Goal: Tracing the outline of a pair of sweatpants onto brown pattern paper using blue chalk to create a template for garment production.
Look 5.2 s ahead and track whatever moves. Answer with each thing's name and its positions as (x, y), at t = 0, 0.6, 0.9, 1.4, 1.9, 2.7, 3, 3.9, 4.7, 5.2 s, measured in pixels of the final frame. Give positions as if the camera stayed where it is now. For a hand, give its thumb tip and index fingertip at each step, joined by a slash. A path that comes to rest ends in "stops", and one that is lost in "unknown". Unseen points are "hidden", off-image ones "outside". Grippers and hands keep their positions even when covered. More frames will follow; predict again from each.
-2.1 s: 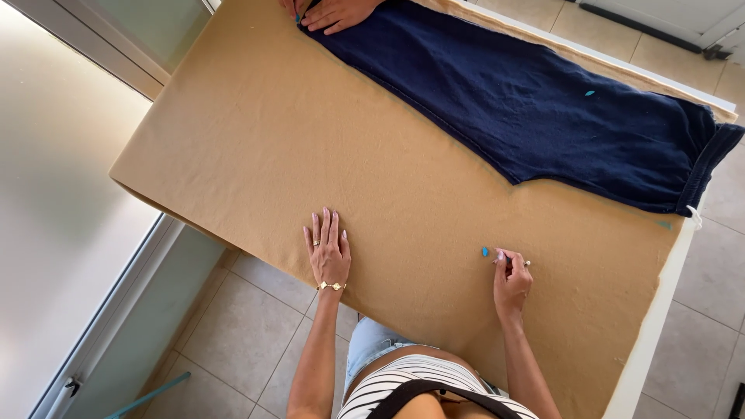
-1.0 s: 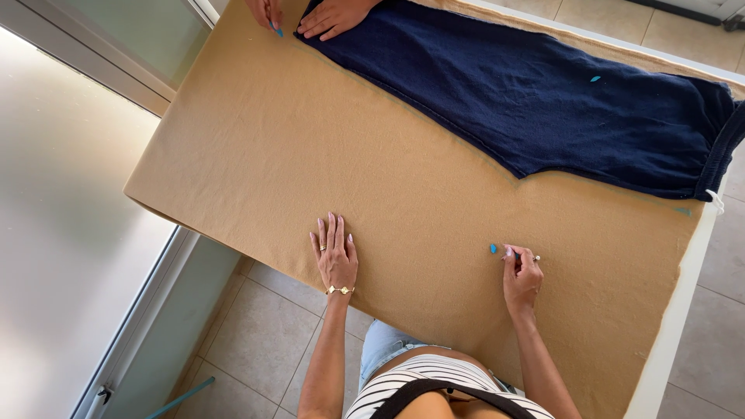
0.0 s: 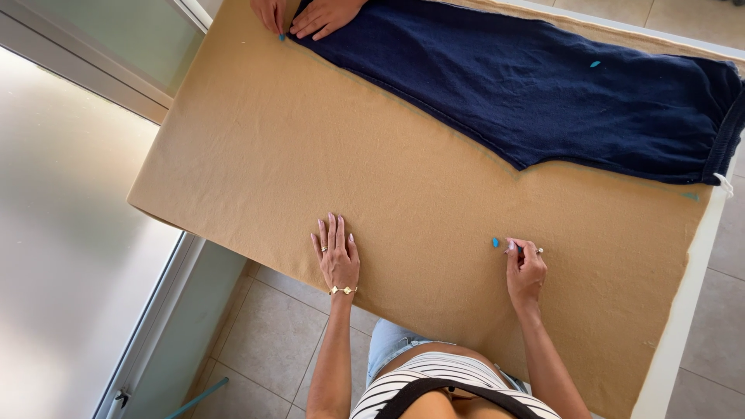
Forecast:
navy blue sweatpants: (530, 84) (530, 84) (530, 84) (530, 84) (530, 84) (530, 84) (530, 84) (580, 128) (566, 124) (564, 125)
thin blue chalk piece: (519, 249) (521, 250) (517, 247) (559, 297) outside outside outside hidden hidden hidden
left hand: (350, 237)/(341, 217) (350, 237)/(341, 216) (349, 236)/(341, 217) (424, 236)/(422, 210) (709, 316)/(726, 289) (725, 201)/(727, 175) outside outside/(735, 110) outside/(738, 89) outside
right hand: (514, 243)/(509, 242) (514, 242)/(509, 242) (509, 243)/(510, 239) (555, 294)/(558, 291) outside outside outside (744, 101)/(732, 96) (726, 115)/(737, 105) (715, 95)/(714, 106)

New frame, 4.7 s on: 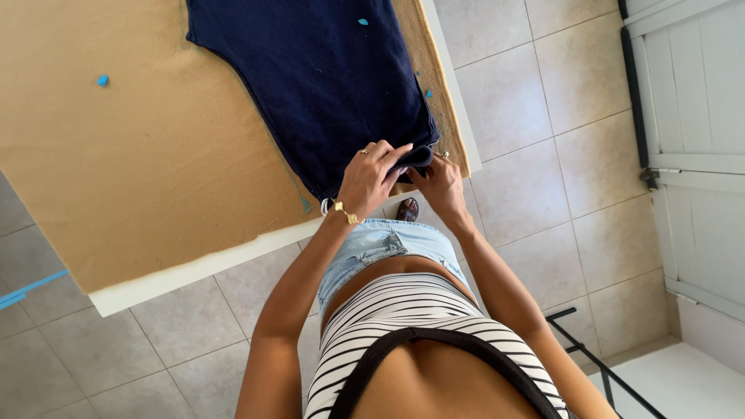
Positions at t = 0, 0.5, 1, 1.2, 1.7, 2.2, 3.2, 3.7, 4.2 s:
navy blue sweatpants: (305, 47) (304, 47) (306, 54) (307, 56) (307, 56) (302, 50) (289, 28) (291, 29) (289, 40)
left hand: (402, 170)/(410, 149) (392, 183)/(417, 161) (394, 182)/(408, 165) (363, 187)/(371, 178) (395, 182)/(412, 168) (398, 172)/(413, 157) (413, 162)/(423, 156) stops
right hand: (407, 172)/(422, 173) (435, 156)/(433, 167) (414, 182)/(415, 171) (413, 182)/(416, 175) (418, 185)/(417, 174) (423, 175)/(428, 160) (443, 156)/(442, 150) (439, 158)/(436, 159) (452, 150)/(450, 147)

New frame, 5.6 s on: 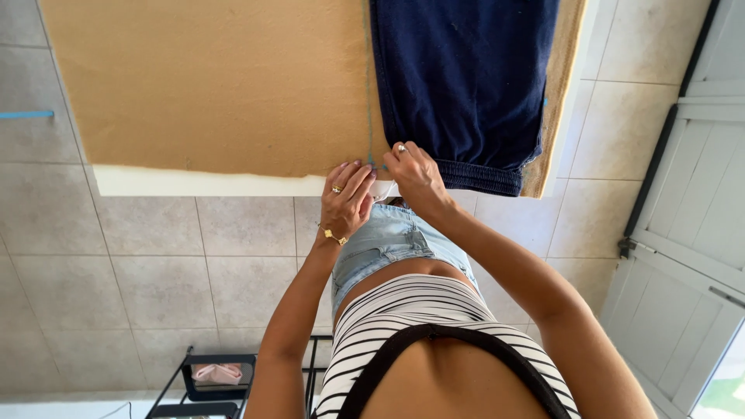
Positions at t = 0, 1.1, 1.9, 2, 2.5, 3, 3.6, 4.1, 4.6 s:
navy blue sweatpants: (463, 52) (466, 39) (456, 9) (460, 8) (462, 11) (457, 0) (473, 14) (512, 12) (512, 12)
left hand: (366, 183)/(377, 173) (466, 191)/(479, 174) (463, 164)/(488, 151) (463, 166)/(493, 150) (463, 161)/(489, 156) (443, 155)/(468, 151) (460, 165)/(482, 152) (381, 182)/(393, 173) (375, 182)/(391, 172)
right hand: (392, 160)/(390, 167) (519, 188)/(523, 183) (490, 190)/(496, 181) (487, 183)/(494, 174) (505, 174)/(506, 167) (513, 191)/(522, 184) (461, 174)/(455, 173) (412, 172)/(403, 172) (415, 173)/(412, 170)

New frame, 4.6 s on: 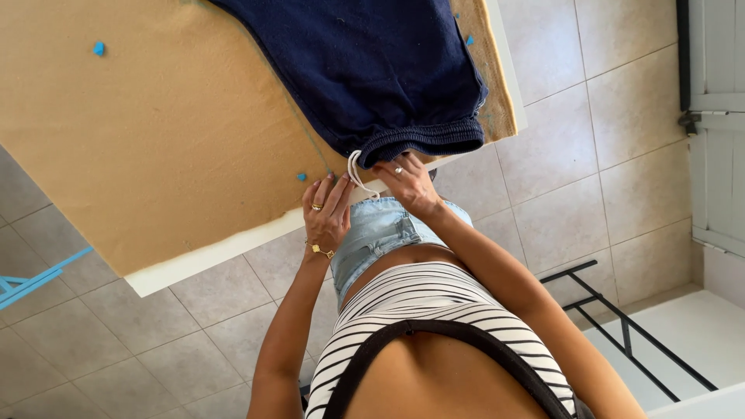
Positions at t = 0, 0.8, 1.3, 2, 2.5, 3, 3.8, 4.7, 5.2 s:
left hand: (344, 194)/(354, 179) (384, 190)/(396, 170) (385, 191)/(397, 170) (425, 177)/(436, 159) (445, 171)/(457, 152) (443, 172)/(461, 153) (316, 176)/(308, 167) (304, 225)/(306, 227) (100, 316)/(100, 317)
right hand: (369, 173)/(368, 170) (404, 159)/(399, 162) (436, 149)/(430, 150) (456, 144)/(449, 148) (482, 131)/(474, 136) (490, 125)/(484, 128) (500, 189)/(502, 182) (323, 230)/(307, 227) (133, 238)/(124, 245)

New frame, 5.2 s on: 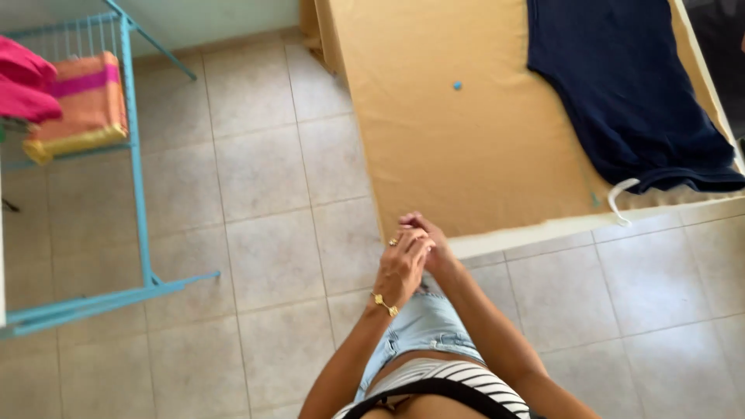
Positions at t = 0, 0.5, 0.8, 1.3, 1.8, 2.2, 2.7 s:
rounded blue chalk piece: (458, 85) (455, 81) (417, 41) outside outside outside outside
left hand: (427, 245)/(432, 243) (298, 173)/(307, 169) (245, 85)/(255, 80) outside outside outside outside
right hand: (418, 209)/(413, 211) (449, 73)/(473, 76) (444, 91)/(450, 91) outside outside outside (451, 47)/(453, 52)

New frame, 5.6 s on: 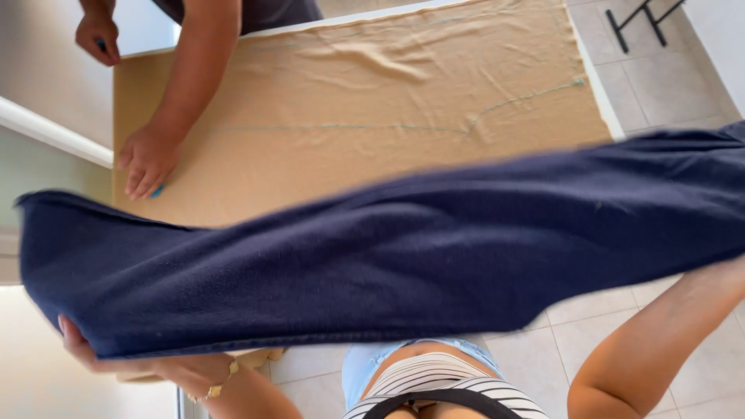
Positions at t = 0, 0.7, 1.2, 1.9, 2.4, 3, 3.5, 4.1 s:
left hand: (41, 306)/(40, 259) (310, 259)/(287, 239) (327, 240)/(310, 223) (326, 237)/(310, 219) (374, 200)/(370, 179) (484, 5)/(516, 5) (323, 131)/(334, 107) (324, 128)/(332, 107)

